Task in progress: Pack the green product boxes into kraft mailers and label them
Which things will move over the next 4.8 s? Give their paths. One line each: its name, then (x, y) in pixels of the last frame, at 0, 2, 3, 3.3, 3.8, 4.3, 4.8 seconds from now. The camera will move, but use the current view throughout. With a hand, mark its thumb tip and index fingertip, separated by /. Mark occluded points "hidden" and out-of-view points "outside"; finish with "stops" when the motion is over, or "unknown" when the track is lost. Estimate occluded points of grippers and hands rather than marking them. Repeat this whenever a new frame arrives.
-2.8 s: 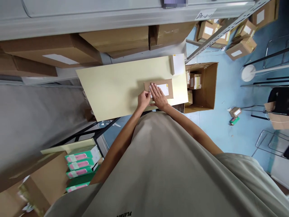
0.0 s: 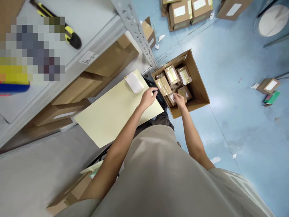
green product box with pink picture: (105, 194) (105, 194) (106, 195) (106, 197) (96, 200) (81, 175) (78, 139)
left hand: (157, 92)/(158, 90) (113, 188)/(118, 187) (112, 192)/(115, 189) (112, 191)/(113, 193) (104, 197)/(106, 196) (76, 182)/(78, 180) (57, 133)/(59, 134)
right hand: (172, 91)/(171, 95) (75, 207)/(85, 194) (82, 208)/(89, 196) (84, 207)/(92, 196) (85, 202)/(92, 189) (82, 174)/(92, 160) (91, 149)/(102, 139)

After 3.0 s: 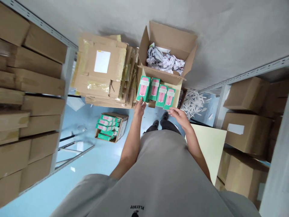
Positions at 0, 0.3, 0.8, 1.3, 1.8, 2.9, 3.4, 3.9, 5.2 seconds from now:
green product box with pink picture: (144, 89) (143, 90) (155, 100) (199, 156) (221, 187) (236, 180) (234, 175) (229, 173) (225, 173)
left hand: (142, 98)/(141, 99) (142, 99)/(140, 100) (150, 110)/(149, 110) (199, 149)/(197, 141) (240, 190)/(237, 185) (228, 179)/(220, 170) (221, 177)/(221, 165) (217, 171)/(214, 160) (216, 173)/(212, 162)
right hand: (170, 110)/(168, 109) (168, 115)/(166, 113) (176, 136)/(175, 130) (202, 170)/(198, 166) (210, 194)/(203, 185) (230, 190)/(223, 180) (229, 178)/(228, 178) (229, 181)/(226, 178) (226, 178)/(220, 172)

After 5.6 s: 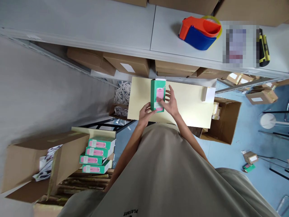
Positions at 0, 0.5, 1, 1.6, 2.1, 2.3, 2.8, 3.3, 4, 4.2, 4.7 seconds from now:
green product box with pink picture: (158, 95) (159, 95) (155, 97) (158, 98) (161, 99) (160, 98) (157, 98) (152, 104) (160, 97) (155, 98) (157, 101)
left hand: (157, 111)/(152, 103) (154, 109)/(152, 106) (158, 112)/(147, 106) (157, 113)/(148, 108) (155, 113)/(154, 109) (157, 113)/(154, 107) (151, 109)/(151, 108) unknown
right hand: (157, 99)/(167, 85) (162, 88)/(164, 81) (160, 90)/(162, 85) (160, 89)/(162, 86) (162, 86)/(161, 84) (159, 88)/(161, 84) (157, 91)/(156, 86) (154, 117)/(149, 117) (168, 85)/(166, 90) (163, 95)/(161, 105) (167, 97)/(162, 104)

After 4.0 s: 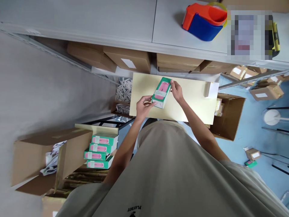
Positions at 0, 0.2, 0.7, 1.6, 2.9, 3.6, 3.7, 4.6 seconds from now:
green product box with pink picture: (162, 92) (157, 93) (159, 96) (143, 91) (140, 88) stops
folding kraft mailer with old tape: (54, 207) (54, 207) (54, 207) (54, 207) (54, 207) (54, 207) outside outside
left hand: (157, 103)/(151, 97) (156, 89)/(149, 83) (154, 90)/(150, 91) (146, 104)/(136, 96) (125, 134)/(109, 133) (96, 215)/outside (96, 216)/outside outside
right hand: (170, 80)/(168, 85) (165, 90)/(163, 100) (169, 92)/(164, 100) (145, 78)/(148, 79) (120, 140)/(118, 129) (87, 213)/(88, 200) (83, 209)/(85, 198) outside/(54, 215)

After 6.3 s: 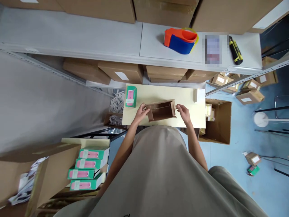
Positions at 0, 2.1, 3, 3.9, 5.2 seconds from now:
orange and blue tape dispenser: (181, 40) (181, 40) (179, 42) (160, 114) (168, 112)
left hand: (149, 109)/(146, 102) (152, 106)/(151, 106) (165, 82)/(164, 78) (154, 114)/(151, 107) (145, 107)/(145, 110)
right hand: (178, 106)/(175, 106) (169, 108)/(169, 108) (172, 51)/(180, 44) (159, 120)/(160, 116) (164, 113)/(172, 114)

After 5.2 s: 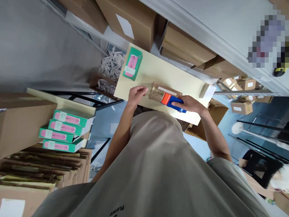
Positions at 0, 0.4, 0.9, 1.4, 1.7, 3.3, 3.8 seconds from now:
folding kraft mailer with old tape: (164, 95) (164, 95) (164, 95) (166, 95) (166, 95) (174, 97) (174, 97)
orange and blue tape dispenser: (174, 102) (170, 98) (170, 98) (169, 97) (174, 99) (191, 103) (203, 77)
left hand: (149, 87)/(146, 90) (148, 86)/(145, 89) (153, 87)/(150, 90) (155, 89)/(151, 89) (153, 89)/(151, 89) (182, 95)/(185, 92) (200, 95)/(221, 77)
right hand: (170, 103)/(177, 106) (165, 98)/(172, 100) (162, 96)/(172, 99) (163, 96)/(171, 99) (170, 100)/(176, 102) (195, 100)/(192, 108) (210, 81)/(203, 86)

